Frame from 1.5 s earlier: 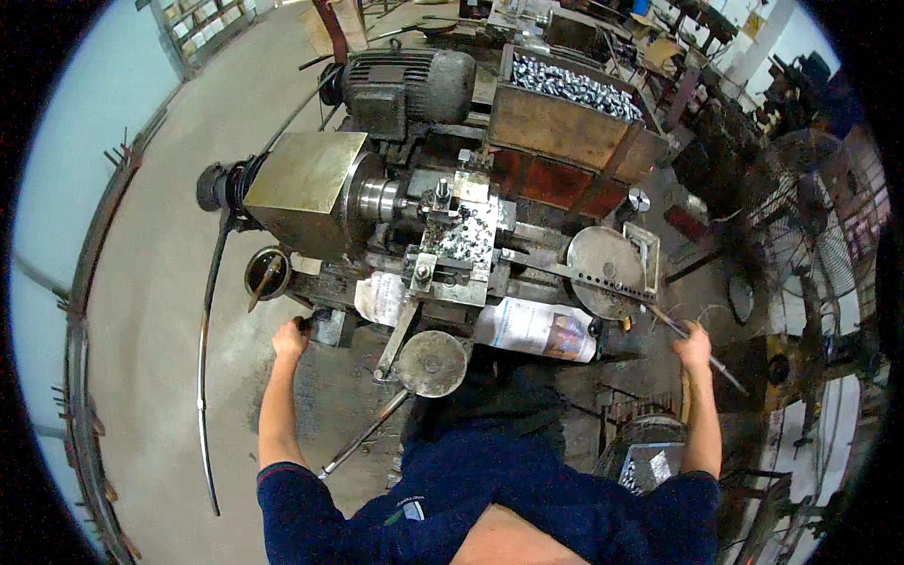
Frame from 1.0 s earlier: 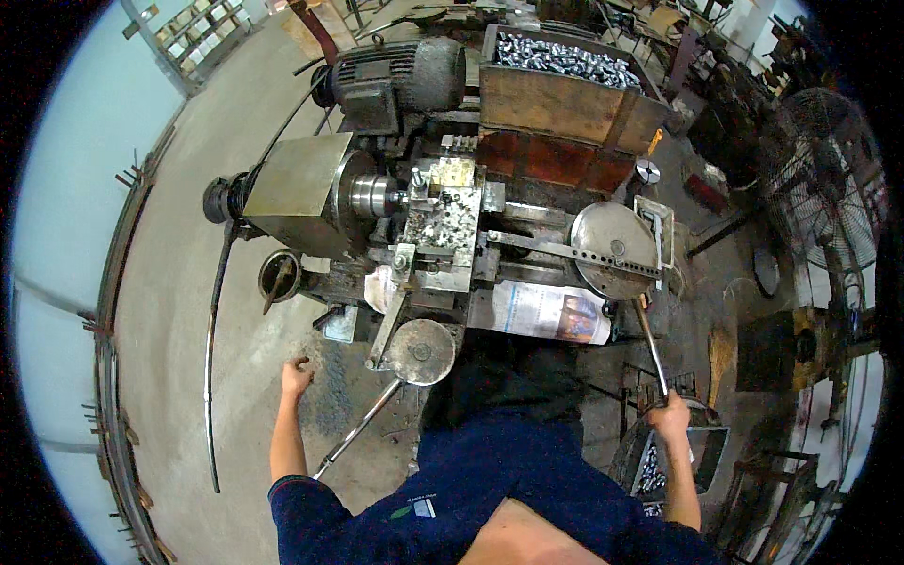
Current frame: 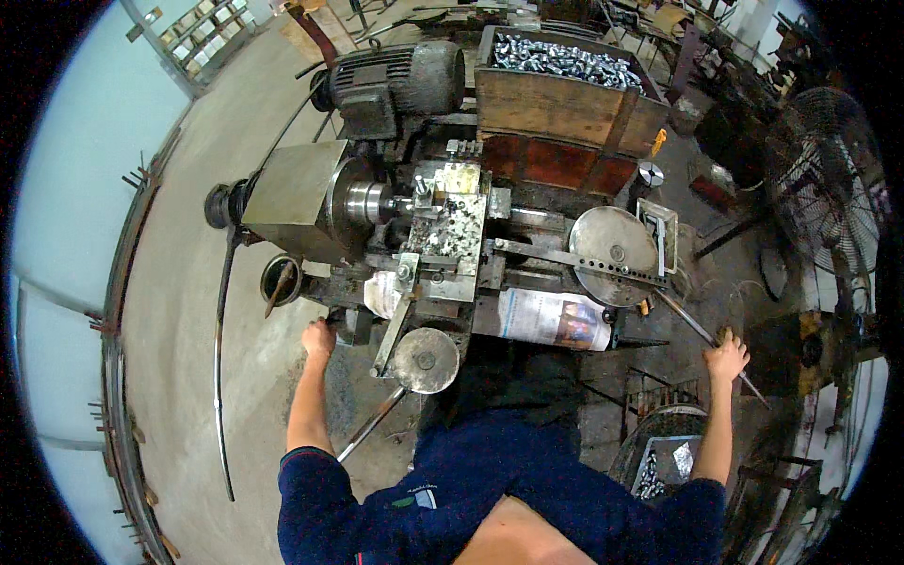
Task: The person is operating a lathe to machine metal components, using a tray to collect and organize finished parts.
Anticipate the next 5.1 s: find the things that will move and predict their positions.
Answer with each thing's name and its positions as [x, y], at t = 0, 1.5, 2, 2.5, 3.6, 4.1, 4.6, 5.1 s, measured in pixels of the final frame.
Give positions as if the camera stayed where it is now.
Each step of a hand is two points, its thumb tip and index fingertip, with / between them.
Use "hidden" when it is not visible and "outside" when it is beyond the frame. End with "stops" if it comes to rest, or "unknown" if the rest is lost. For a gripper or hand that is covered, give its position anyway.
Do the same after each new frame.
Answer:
long collet clamping lever: [219, 346] [244, 368] [241, 355] [226, 347] [241, 331] [249, 333] [244, 371] [244, 371]
small metal part: hidden hidden hidden hidden hidden [643, 455] [608, 348] [479, 318]
left hand: [337, 327]/[325, 327] [260, 378]/[250, 385] [259, 364]/[258, 361] [236, 366]/[243, 367] [253, 357]/[255, 350] [260, 368]/[259, 356] [356, 287]/[366, 275] [466, 316]/[478, 318]
right hand: [716, 353]/[731, 331] [400, 231]/[400, 220] [494, 124]/[484, 82] [687, 355]/[691, 342] [650, 455]/[651, 453] [645, 460]/[646, 457] [609, 395]/[607, 362] [500, 382]/[476, 342]

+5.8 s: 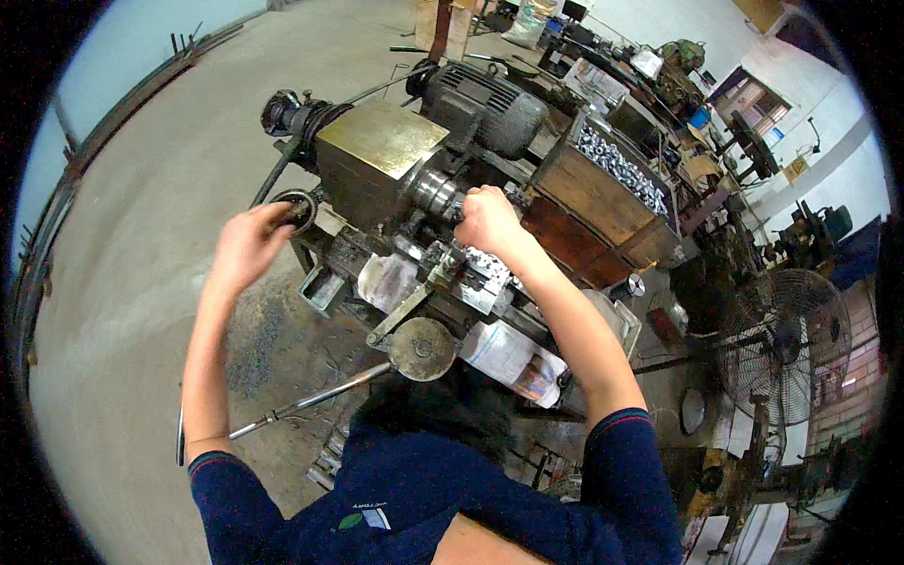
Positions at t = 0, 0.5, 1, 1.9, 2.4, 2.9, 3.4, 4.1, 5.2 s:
steel feed lever on round disc: hidden hidden hidden [649, 455] [597, 439] [567, 443] [639, 430] [651, 426] [651, 426]
long collet clamping lever: [257, 201] [220, 276] [178, 242] [215, 238] [215, 238] [215, 238] [215, 238] [215, 238] [233, 250]
small metal part: [465, 209] [457, 204] [456, 199] [457, 210] [457, 210] [457, 210] [457, 210] [457, 210] [575, 140]
left hand: [288, 230]/[287, 208] [230, 293]/[214, 283] [165, 259]/[163, 258] [304, 269]/[307, 264] [306, 337]/[309, 330] [292, 334]/[293, 327] [290, 286]/[289, 276] [309, 294]/[299, 285] [237, 266]/[237, 267]
right hand: [467, 227]/[471, 220] [454, 223]/[461, 215] [449, 206]/[461, 207] [634, 394]/[635, 388] [600, 479]/[608, 477] [552, 493]/[560, 491] [642, 435]/[651, 436] [620, 393]/[632, 376] [560, 186]/[569, 145]

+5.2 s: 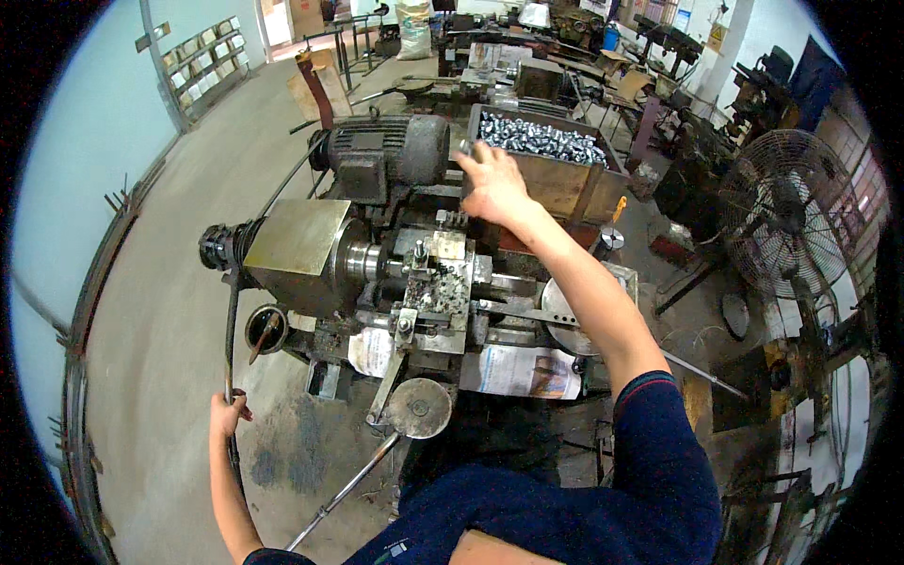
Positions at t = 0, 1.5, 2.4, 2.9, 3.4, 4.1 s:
long collet clamping lever: [229, 388] [215, 360] [213, 361] [226, 367] [229, 404] [231, 417]
small metal part: hidden hidden [621, 507] [667, 476] [462, 307] [386, 257]
left hand: [242, 396]/[243, 396] [229, 374]/[230, 380] [226, 376]/[229, 381] [230, 380]/[234, 383] [244, 423]/[231, 418] [243, 432]/[235, 432]
right hand: [472, 198]/[460, 155] [625, 504]/[631, 506] [623, 514]/[623, 513] [691, 476]/[679, 470] [478, 326]/[461, 318] [375, 263]/[383, 257]

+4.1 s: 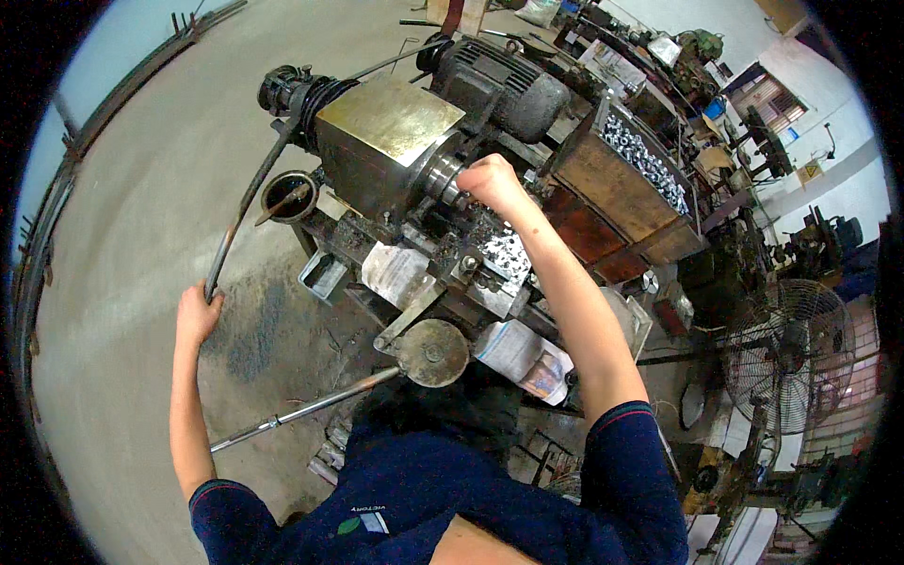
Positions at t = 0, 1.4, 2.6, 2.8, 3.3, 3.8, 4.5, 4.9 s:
long collet clamping lever: [213, 275] [189, 230] [189, 230] [189, 230] [189, 230] [189, 230] [222, 251] [230, 237]
small black switch handle: hidden [302, 264] [334, 267] [312, 264] [320, 264] [310, 265] hidden hidden
left hand: [218, 297]/[209, 293] [294, 285]/[290, 268] [342, 356]/[343, 350] [309, 273]/[303, 255] [322, 271]/[305, 277] [310, 276]/[303, 260] [227, 275]/[211, 284] [234, 266]/[231, 265]
right hand: [460, 185]/[469, 183] [646, 439]/[660, 433] [639, 445]/[649, 447] [641, 413]/[659, 406] [590, 435]/[601, 423] [567, 296]/[575, 270] [468, 217]/[473, 211] [617, 171]/[630, 138]

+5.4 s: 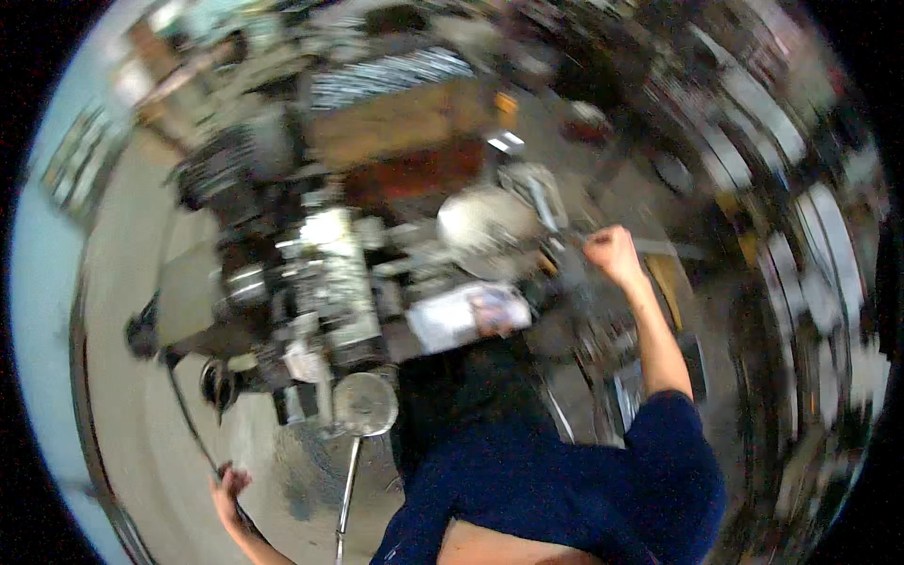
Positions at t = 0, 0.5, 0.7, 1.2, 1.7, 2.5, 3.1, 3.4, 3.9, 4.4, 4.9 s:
steel feed lever on round disc: [644, 244] [644, 244] [644, 244] [644, 244] [644, 244] [644, 244] [644, 244] [644, 244] [627, 241] [591, 298] [572, 318]
long collet clamping lever: [212, 463] [200, 448] [200, 453] [219, 481] [219, 481] [230, 499] [199, 493] [200, 479] stops
small metal part: hidden hidden [626, 388] [556, 307] [364, 333] [271, 277] [263, 270] [274, 276] stops
left hand: [226, 470]/[229, 464] [223, 461]/[227, 457] [221, 469]/[224, 464] [255, 384]/[250, 365] [354, 336]/[356, 328] [230, 496]/[220, 489] [206, 506]/[202, 502] [229, 444]/[220, 441] [277, 414]/[272, 407] [319, 463]/[308, 450] [372, 471]/[365, 466]
right hand: [591, 257]/[593, 249] [645, 397]/[644, 396] [631, 388]/[637, 387] [584, 335]/[565, 316] [400, 373]/[370, 348] [284, 294]/[283, 278] [266, 283]/[269, 271] [300, 270]/[286, 258] [599, 236]/[594, 207] [620, 341]/[626, 328] [597, 365]/[601, 358]

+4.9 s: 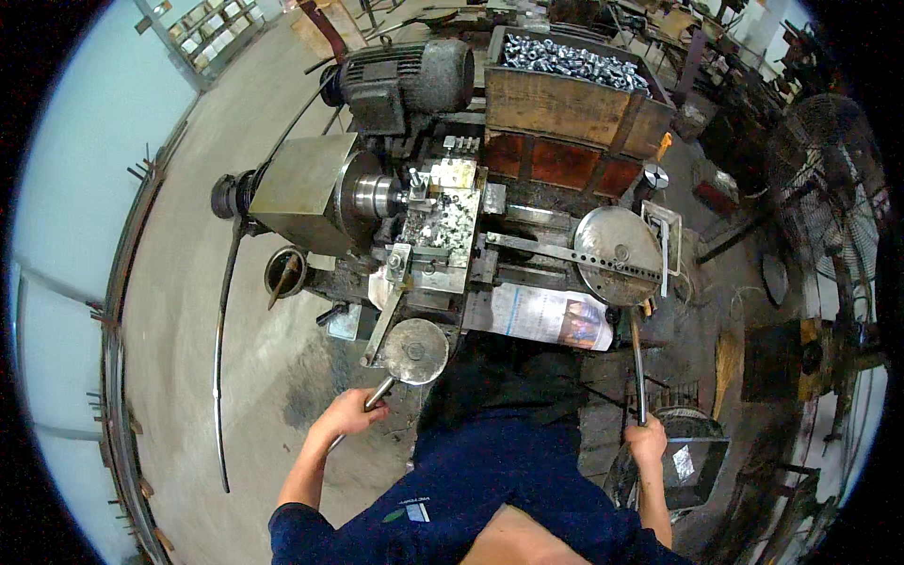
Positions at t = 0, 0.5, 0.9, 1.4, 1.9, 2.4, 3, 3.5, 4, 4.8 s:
steel feed lever on round disc: [638, 374] [725, 330] [728, 336] stops
long collet clamping lever: [219, 339] [219, 339] [219, 339] [219, 339] [244, 339] [242, 328] [241, 333] [238, 297] [260, 325] [235, 355]
small black switch handle: [326, 316] [324, 316] [345, 312] [323, 316] hidden hidden hidden hidden hidden hidden
small metal part: [401, 196] [401, 196] [401, 196] [401, 196] [391, 196] [536, 103] hidden hidden hidden hidden
small metal part: hidden hidden hidden hidden hidden hidden hidden hidden [644, 469] [593, 320]
left hand: [387, 414]/[383, 406] [324, 324]/[318, 318] [353, 314]/[343, 324] [326, 324]/[320, 319] [259, 356]/[245, 366] [256, 356]/[254, 356] [258, 344]/[260, 346] [249, 335]/[255, 333] [259, 368]/[271, 349] [423, 262]/[426, 254]
right hand: [635, 430]/[642, 425] [708, 330]/[728, 309] [654, 386]/[668, 364] [514, 249]/[505, 215] [398, 226]/[398, 215] [539, 122]/[552, 115] [673, 239]/[679, 217] [675, 482]/[677, 483] [648, 473]/[648, 478] [609, 362]/[593, 332]

